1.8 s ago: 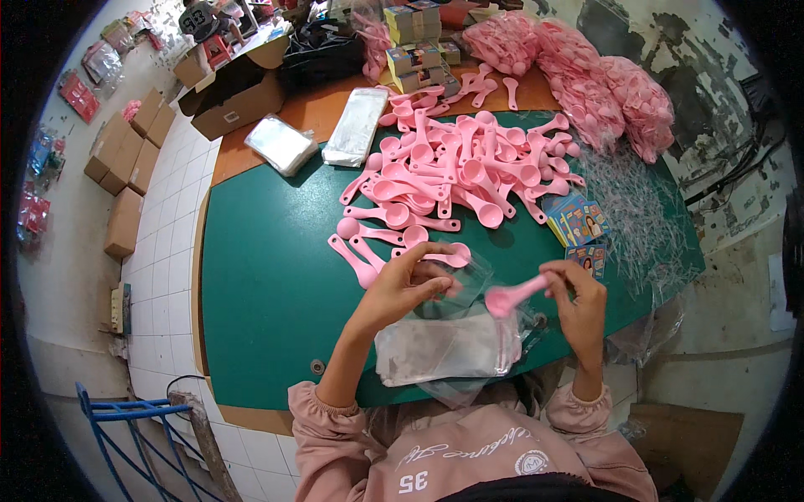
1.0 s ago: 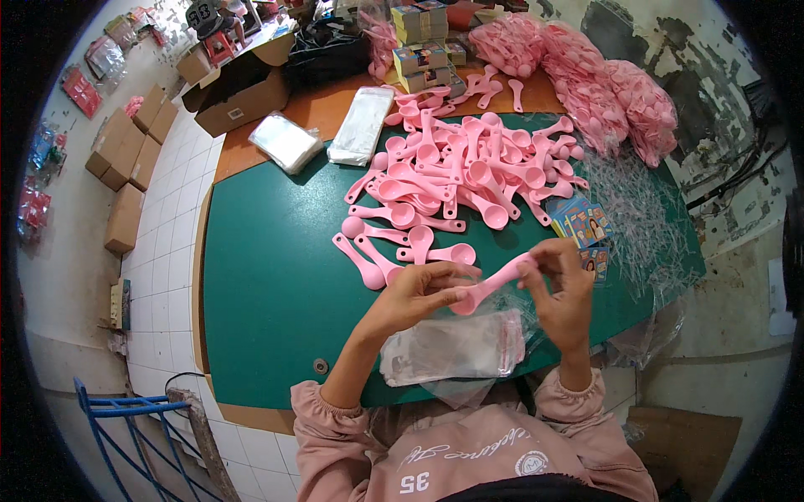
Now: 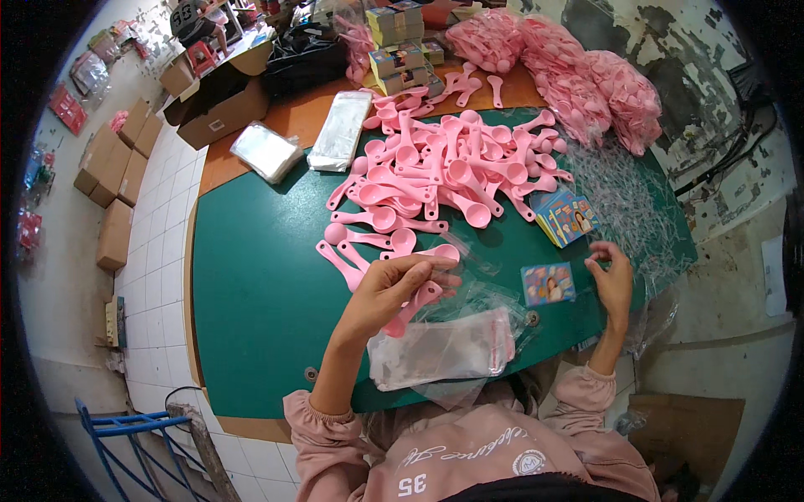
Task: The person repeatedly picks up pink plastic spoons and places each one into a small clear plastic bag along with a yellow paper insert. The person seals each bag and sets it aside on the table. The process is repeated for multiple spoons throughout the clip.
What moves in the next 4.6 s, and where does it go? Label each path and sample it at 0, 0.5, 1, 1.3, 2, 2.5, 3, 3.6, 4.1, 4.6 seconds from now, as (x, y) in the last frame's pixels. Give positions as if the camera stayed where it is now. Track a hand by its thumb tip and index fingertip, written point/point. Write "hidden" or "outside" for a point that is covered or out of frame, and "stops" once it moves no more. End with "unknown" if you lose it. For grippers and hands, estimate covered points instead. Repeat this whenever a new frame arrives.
pink plastic spoon: (412, 309) (416, 309) (416, 313) (416, 319) (442, 326) (443, 334) (441, 326) stops
clear plastic bag: (421, 307) (425, 308) (425, 309) (432, 309) (459, 318) (458, 322) (453, 313) (436, 319) stops
printed card with yellow back: (548, 284) (539, 286) (551, 257) (505, 290) (483, 312) (465, 313) (447, 307) (429, 305) stops
left hand: (430, 264)/(451, 262) (435, 272)/(454, 270) (439, 276)/(459, 275) (445, 280)/(462, 280) (460, 300)/(466, 290) (460, 306)/(463, 261) (430, 331)/(440, 285) (428, 363)/(400, 319) (429, 381)/(407, 337) (408, 360)/(403, 330)
right hand: (587, 260)/(594, 246) (551, 299)/(552, 268) (552, 271)/(553, 254) (519, 288)/(501, 259) (498, 306)/(479, 280) (487, 312)/(482, 297) (482, 306)/(486, 295) (471, 382)/(447, 342) (449, 396)/(448, 378) (491, 422)/(491, 401)

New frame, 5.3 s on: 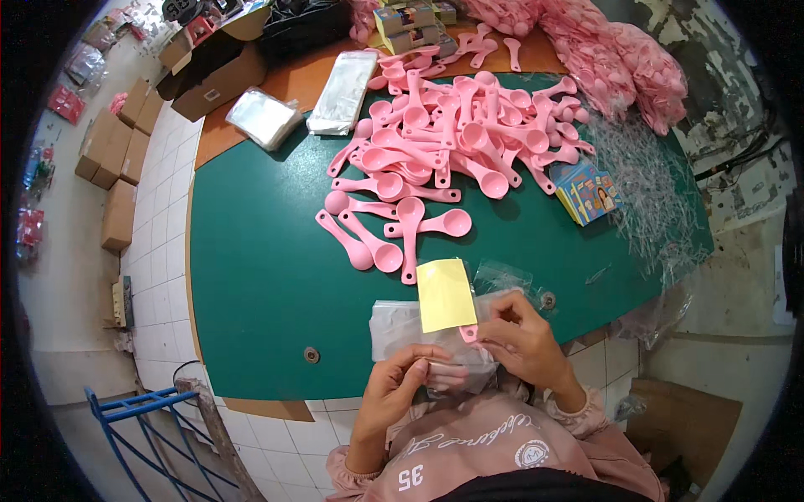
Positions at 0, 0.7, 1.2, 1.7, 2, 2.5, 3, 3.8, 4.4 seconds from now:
pink plastic spoon: (460, 309) (470, 325) (468, 326) (234, 260) (197, 249) stops
clear plastic bag: (450, 309) (457, 320) (455, 320) (226, 261) (191, 253) stops
printed card with yellow back: (446, 295) (454, 312) (452, 312) (221, 260) (188, 253) stops
pink plastic spoon: (431, 225) (431, 225) (431, 225) (424, 224) (465, 223) (559, 244) (534, 256) (487, 297) (422, 326)
clear plastic bag: hidden hidden hidden hidden (451, 328) (459, 293) (455, 313) (462, 329) (431, 320)
printed card with yellow back: (595, 196) (595, 196) (595, 196) (595, 196) (595, 196) (595, 196) (595, 196) (595, 196) (578, 193)
left hand: (423, 361)/(444, 351) (445, 369)/(440, 363) (443, 361)/(438, 340) (407, 331)/(393, 315) (472, 318)/(465, 292) (434, 301)/(441, 253) (453, 296)/(453, 299) (465, 308)/(472, 294) (427, 276)/(452, 276)
right hand: (481, 355)/(477, 332) (489, 346)/(494, 346) (489, 346)/(490, 328) (435, 241)/(436, 222) (474, 236)/(469, 215) (549, 239)/(542, 223) (558, 245)/(573, 221) (508, 270)/(508, 244) (572, 217)/(565, 198)

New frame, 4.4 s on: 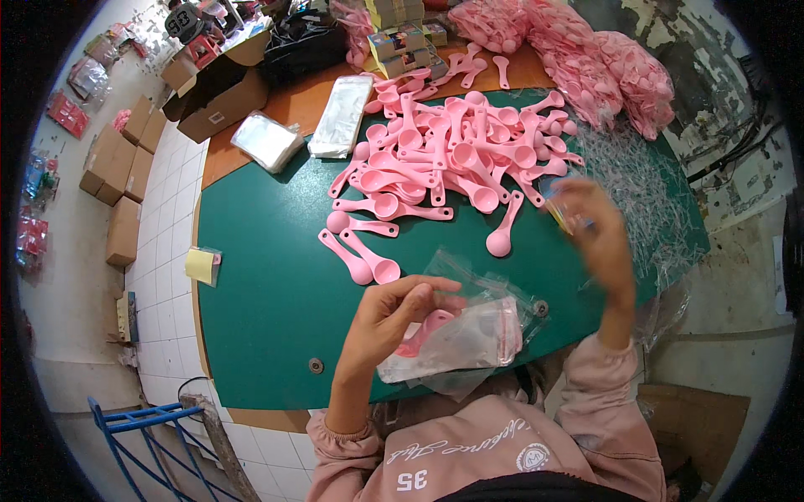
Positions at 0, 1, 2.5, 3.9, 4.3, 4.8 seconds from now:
pink plastic spoon: (425, 331) (442, 333) (475, 340) (473, 310) (452, 307) (450, 305)
clear plastic bag: (433, 326) (445, 328) (484, 329) (458, 304) (438, 302) (437, 301)
printed card with yellow back: (573, 205) (502, 291) (479, 320) (456, 289) (434, 286) (434, 287)
left hand: (429, 284)/(452, 285) (448, 297)/(463, 298) (439, 352)/(429, 285) (458, 359)/(451, 318) (442, 350)/(448, 322) (446, 365)/(435, 324)
right hand: (565, 227)/(559, 209) (543, 280)/(549, 265) (510, 317)/(512, 309) (470, 383)/(473, 371) (532, 360)/(534, 343) (461, 373)/(461, 357)

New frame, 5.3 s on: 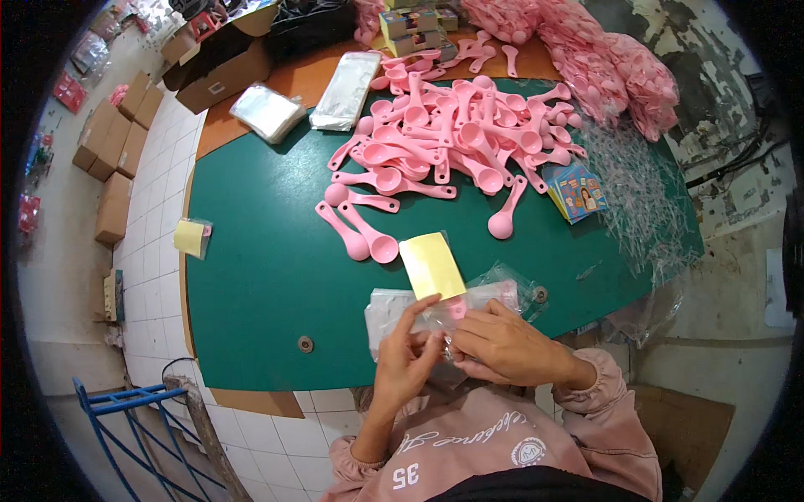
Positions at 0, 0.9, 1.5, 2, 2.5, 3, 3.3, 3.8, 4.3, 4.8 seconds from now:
pink plastic spoon: (450, 289) (452, 292) (461, 310) (455, 304) (253, 252) (216, 241) stops
clear plastic bag: (436, 281) (439, 288) (447, 299) (441, 293) (245, 250) (211, 241) stops
printed card with yellow back: (432, 267) (434, 271) (445, 289) (438, 284) (237, 246) (206, 237) stops
pink plastic spoon: (507, 210) (507, 210) (507, 210) (507, 210) (511, 208) (539, 225) (521, 250) (485, 268) (498, 251) (500, 262)
clear plastic bag: hidden hidden hidden hidden hidden (460, 314) (445, 300) (427, 303) (430, 317) (430, 319)
clear plastic bag: hidden hidden hidden hidden hidden hidden (464, 267) (452, 242) (443, 233) (443, 233)
left hand: (434, 333)/(430, 299) (426, 342)/(439, 331) (440, 351)/(437, 343) (436, 342)/(426, 335) (285, 305)/(269, 284) (467, 291)/(461, 280) (447, 278)/(446, 270) (430, 279)/(433, 241) (436, 284)/(416, 232) (441, 290)/(433, 250)
right hand: (461, 367)/(465, 354) (471, 333)/(472, 318) (477, 338)/(481, 331) (472, 325)/(476, 313) (527, 205)/(515, 192) (561, 233)/(562, 224) (541, 247)/(553, 240) (504, 261)/(512, 246) (537, 233)/(543, 220) (537, 239)/(552, 230)

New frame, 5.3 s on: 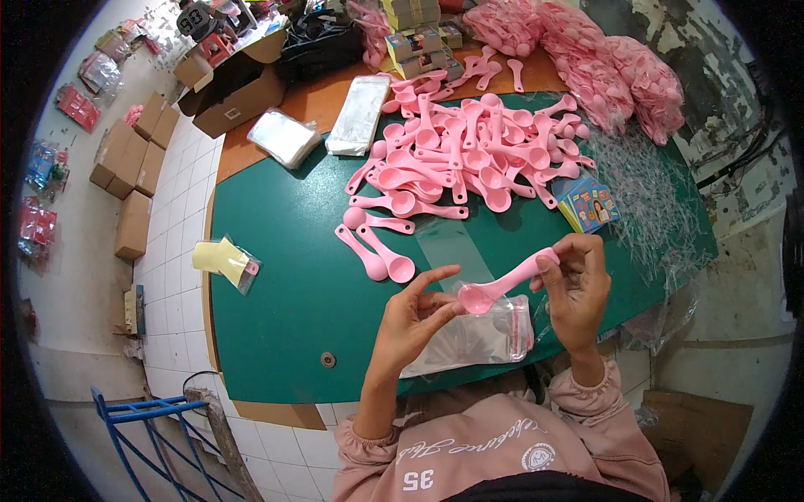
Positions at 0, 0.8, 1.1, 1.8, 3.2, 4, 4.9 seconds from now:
pink plastic spoon: (506, 282) (511, 287) (483, 318) (426, 312) (413, 291) stops
clear plastic bag: (446, 336) (447, 342) (464, 340) (431, 306) (438, 275) (442, 273) (442, 270)
printed card with yellow back: (594, 208) (594, 208) (594, 208) (591, 205) (461, 254) (448, 262) (448, 257)
left hand: (462, 310)/(454, 270) (466, 310)/(461, 272) (473, 311)/(479, 280) (430, 263)/(453, 264) (443, 253)/(445, 253) (445, 244)/(444, 242) (439, 255)/(426, 244)
right hand: (540, 258)/(554, 246) (543, 254)/(559, 244) (502, 281)/(516, 268) (603, 193)/(612, 187) (475, 237)/(485, 228) (455, 250)/(467, 239) (460, 260)/(450, 250)

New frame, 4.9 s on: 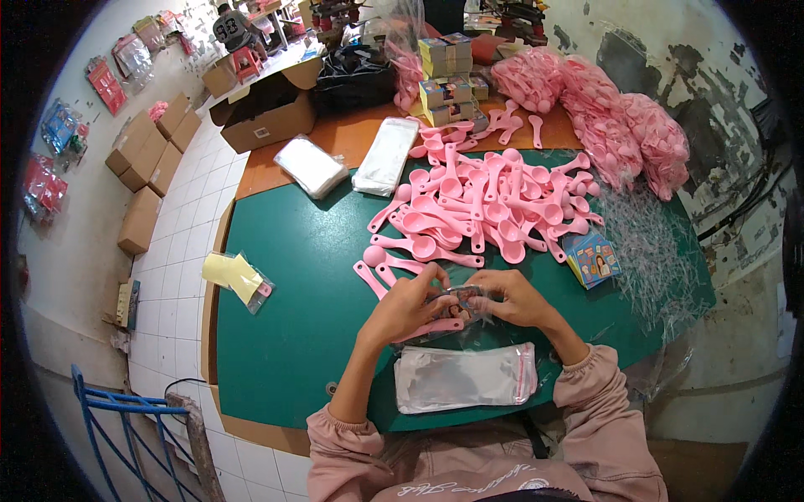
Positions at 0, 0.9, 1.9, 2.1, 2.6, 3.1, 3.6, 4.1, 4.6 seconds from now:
pink plastic spoon: (430, 328) (485, 300) (459, 326) (457, 329) (460, 328) (472, 339) (474, 343) stops
clear plastic bag: (455, 314) (489, 295) (447, 325) (447, 327) (451, 329) (462, 344) stops
printed card with yellow back: (462, 302) (490, 287) (442, 311) (441, 314) (448, 312) (457, 326) (463, 327) (467, 327) (467, 333)
left hand: (454, 299)/(442, 288) (447, 306)/(440, 264) (446, 387)/(426, 344) (449, 383)/(424, 339) (444, 375)/(460, 368) (448, 393)/(449, 372) (461, 382)/(451, 376) (456, 375)/(445, 372) (451, 378)/(450, 354)
right hand: (473, 306)/(464, 295) (508, 292)/(511, 285) (461, 398)/(461, 382) (463, 404)/(463, 386) (612, 257)/(615, 235) (486, 381)/(488, 366) (495, 367)/(495, 364) (491, 367)/(495, 360) (492, 372)/(491, 352)

